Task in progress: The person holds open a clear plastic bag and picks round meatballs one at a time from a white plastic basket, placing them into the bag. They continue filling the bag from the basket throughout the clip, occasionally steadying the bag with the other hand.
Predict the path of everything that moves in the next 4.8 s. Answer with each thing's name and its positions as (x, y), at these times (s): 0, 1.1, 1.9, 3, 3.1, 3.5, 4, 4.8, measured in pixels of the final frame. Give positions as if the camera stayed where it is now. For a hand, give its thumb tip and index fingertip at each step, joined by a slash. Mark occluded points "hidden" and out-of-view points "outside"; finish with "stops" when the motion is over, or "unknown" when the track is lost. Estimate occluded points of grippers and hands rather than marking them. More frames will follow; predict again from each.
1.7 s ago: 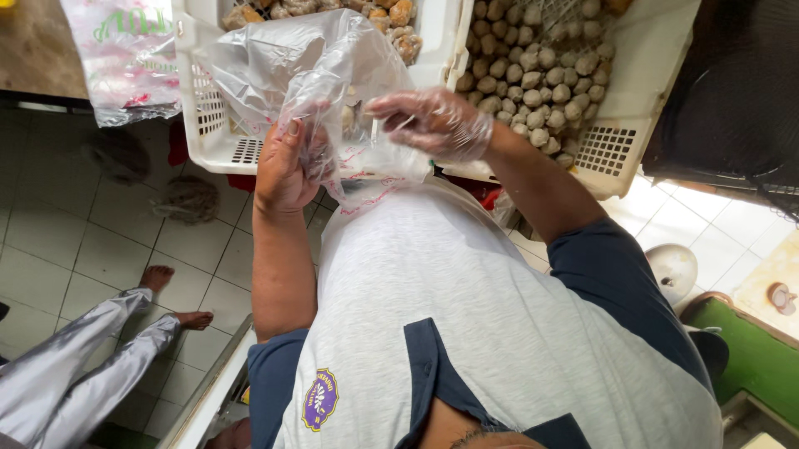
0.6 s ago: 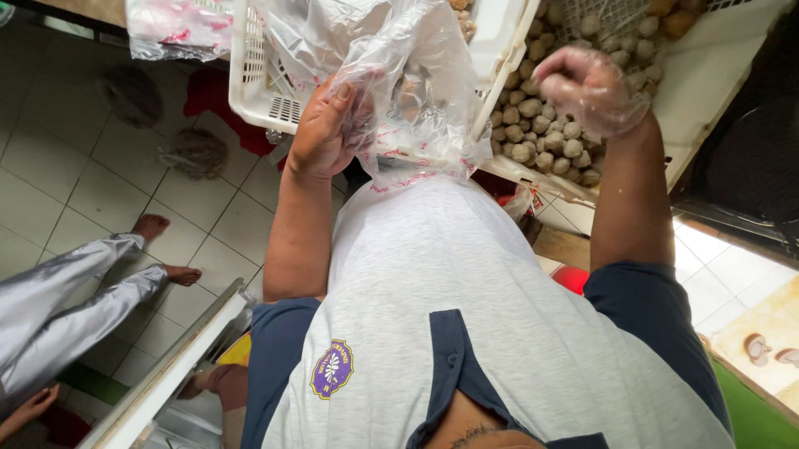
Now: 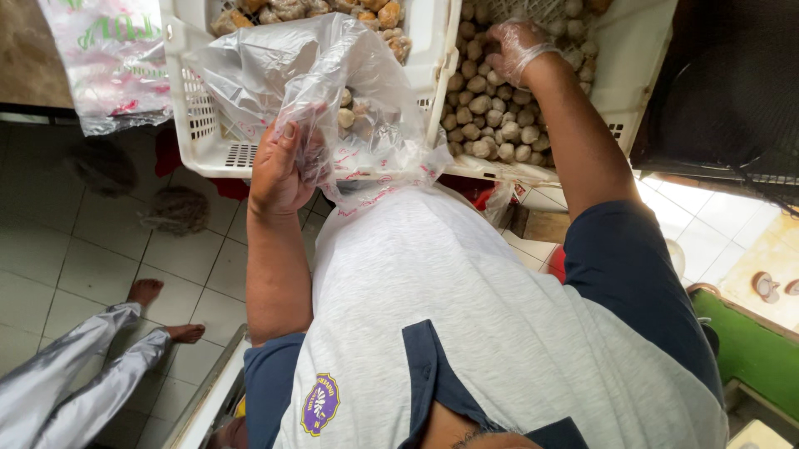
right hand: (488, 46)/(487, 22) (508, 31)/(501, 18) outside (475, 12)/outside (478, 17)/(482, 6) (471, 105)/(447, 98) outside (402, 129)/(386, 112)

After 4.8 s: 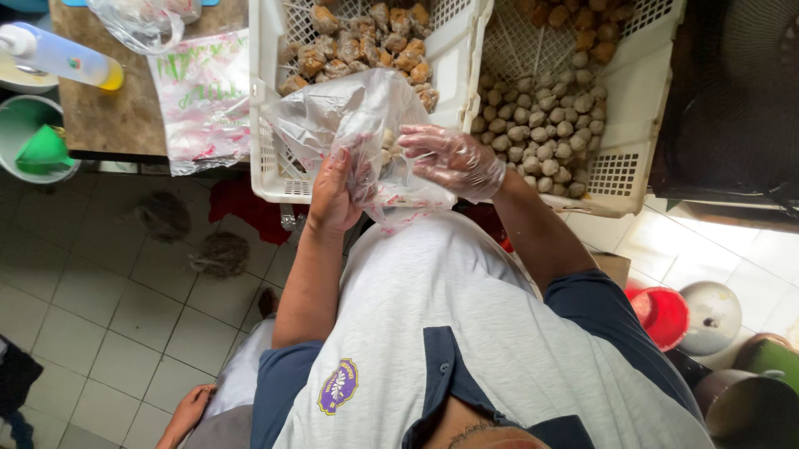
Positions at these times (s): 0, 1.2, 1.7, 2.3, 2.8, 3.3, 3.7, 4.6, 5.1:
right hand: (429, 162)/(415, 149) (476, 136)/(464, 131) (526, 75)/(530, 63) (561, 59)/(569, 49) (435, 146)/(425, 132) (515, 81)/(511, 74) (459, 175)/(442, 160) (496, 145)/(488, 144) (518, 77)/(516, 64)

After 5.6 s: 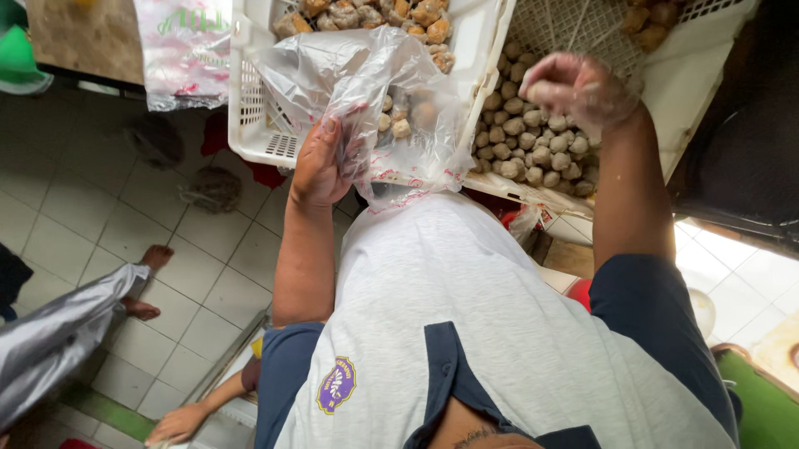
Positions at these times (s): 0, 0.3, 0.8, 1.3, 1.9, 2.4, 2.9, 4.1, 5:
right hand: (532, 91)/(528, 90) (449, 136)/(438, 117) (582, 82)/(583, 65) (492, 153)/(479, 135) (561, 82)/(561, 61) (484, 159)/(466, 148) (591, 56)/(601, 37) unknown

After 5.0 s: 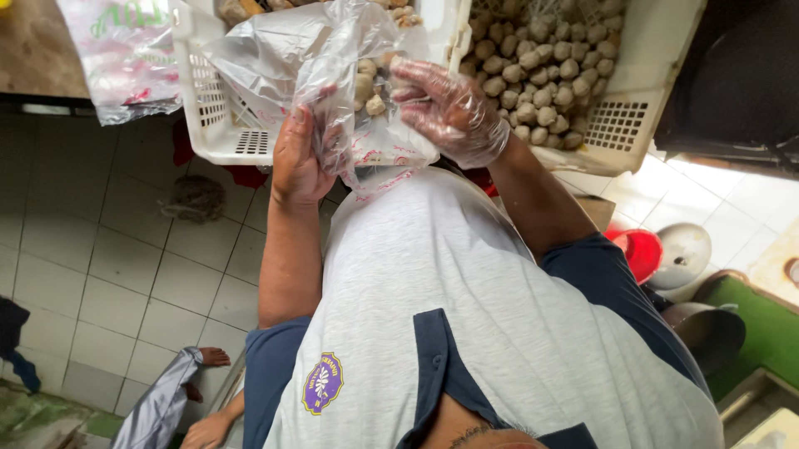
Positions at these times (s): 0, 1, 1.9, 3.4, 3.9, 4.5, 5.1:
left hand: (300, 107)/(331, 89) (312, 98)/(343, 76) (294, 104)/(325, 79) (344, 117)/(323, 74) (297, 103)/(312, 78) (301, 109)/(267, 66) (311, 93)/(312, 96)
right hand: (419, 106)/(414, 71) (381, 121)/(374, 104) (478, 116)/(480, 103) (543, 44)/(525, 17) (508, 87)/(487, 56) (501, 108)/(492, 95) (399, 92)/(397, 83)

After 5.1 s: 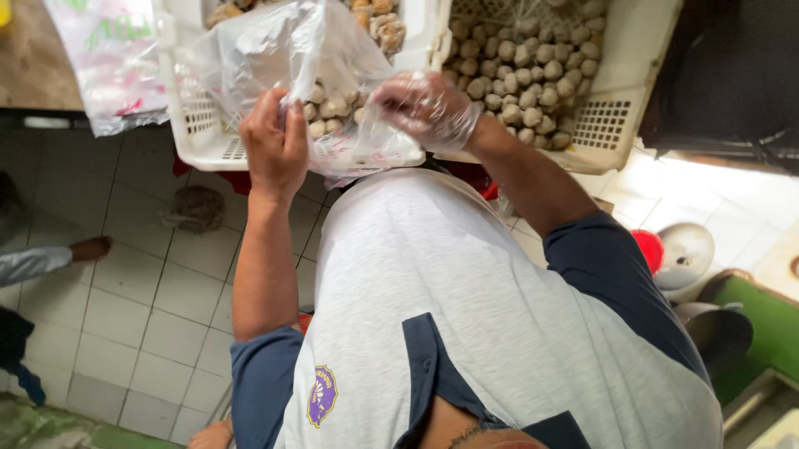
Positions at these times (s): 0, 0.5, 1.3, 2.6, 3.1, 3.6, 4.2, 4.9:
clear plastic bag: (312, 87) (318, 93) (321, 90) (301, 98) (320, 101) (321, 94) (322, 104) (301, 97)
right hand: (383, 97)/(380, 88) (515, 25)/(521, 10) unknown

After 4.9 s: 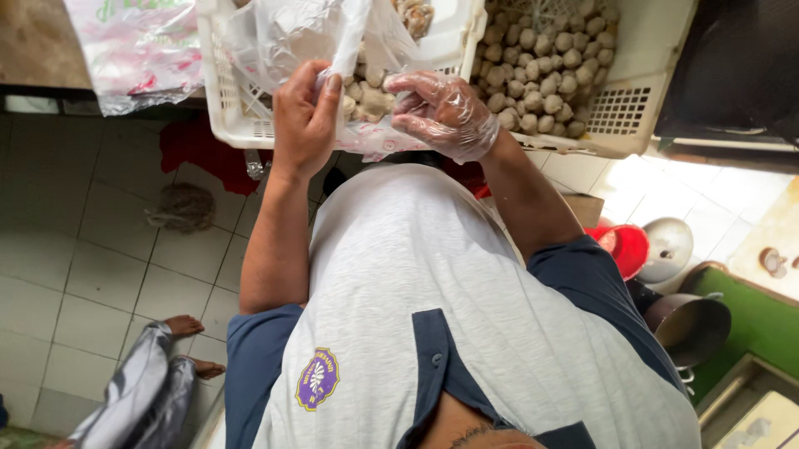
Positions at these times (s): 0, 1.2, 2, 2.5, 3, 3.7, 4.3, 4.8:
right hand: (407, 112)/(406, 98) (403, 122)/(398, 97) (511, 78)/(495, 60) (404, 86)/(401, 71) (524, 55)/(533, 39) (413, 81)/(413, 66) (501, 72)/(493, 56) (413, 128)/(413, 118)

